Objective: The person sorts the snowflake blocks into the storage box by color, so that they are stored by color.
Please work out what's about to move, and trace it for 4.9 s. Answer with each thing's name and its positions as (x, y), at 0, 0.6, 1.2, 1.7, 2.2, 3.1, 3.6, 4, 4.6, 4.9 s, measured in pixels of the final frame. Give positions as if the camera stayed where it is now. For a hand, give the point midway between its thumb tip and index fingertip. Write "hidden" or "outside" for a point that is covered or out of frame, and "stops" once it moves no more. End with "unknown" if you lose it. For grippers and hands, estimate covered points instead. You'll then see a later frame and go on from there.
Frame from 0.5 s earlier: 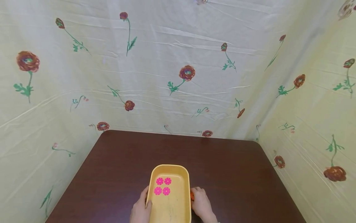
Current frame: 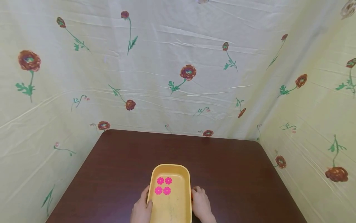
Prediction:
orange snowflake block: (192, 195) (192, 196) (193, 195) (194, 190) (193, 175) (172, 176) (162, 187) (160, 192) (158, 199) (158, 200)
right hand: (186, 195) (187, 196) (187, 194) (190, 186) (189, 171) (168, 172) (158, 183) (156, 187) (154, 193) (154, 195)

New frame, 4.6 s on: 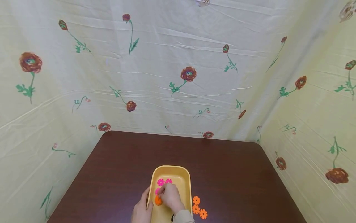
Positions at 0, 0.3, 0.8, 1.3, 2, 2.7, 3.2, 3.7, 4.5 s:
right hand: (154, 195) (154, 196) (155, 197) (155, 195) (158, 181) (173, 175) (186, 174) (190, 183) (189, 195)

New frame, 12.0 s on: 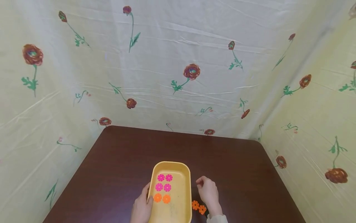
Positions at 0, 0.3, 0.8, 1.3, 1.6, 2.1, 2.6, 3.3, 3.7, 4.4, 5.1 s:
orange snowflake block: (195, 205) (195, 205) (195, 205) (193, 206) (196, 209) (194, 206) (197, 205) (195, 183) (185, 179) (163, 187) (154, 206)
right hand: (191, 183) (192, 193) (190, 201) (189, 203) (191, 206) (189, 203) (193, 202) (191, 180) (181, 175) (160, 183) (151, 200)

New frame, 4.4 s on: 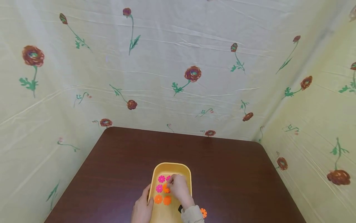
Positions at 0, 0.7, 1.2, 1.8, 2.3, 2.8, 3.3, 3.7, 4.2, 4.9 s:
orange snowflake block: (166, 188) (158, 206) (157, 211) (157, 212) (157, 221) stops
left hand: (146, 189) (146, 191) (146, 191) (146, 191) (150, 196) (150, 199) (145, 201) (145, 200) stops
right hand: (163, 185) (155, 202) (154, 208) (155, 207) (158, 210) (161, 202) (170, 193) (183, 190) (191, 202) (191, 214)

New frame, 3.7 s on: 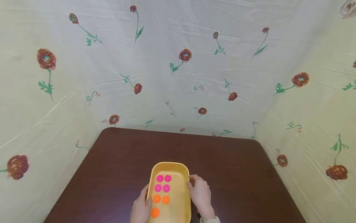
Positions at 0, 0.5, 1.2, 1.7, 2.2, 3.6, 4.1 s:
orange snowflake block: (202, 207) (202, 207) (202, 207) (199, 210) (199, 210) (195, 189) (182, 181)
right hand: (182, 179) (190, 191) (190, 203) (191, 205) (192, 208) (190, 184) (177, 176)

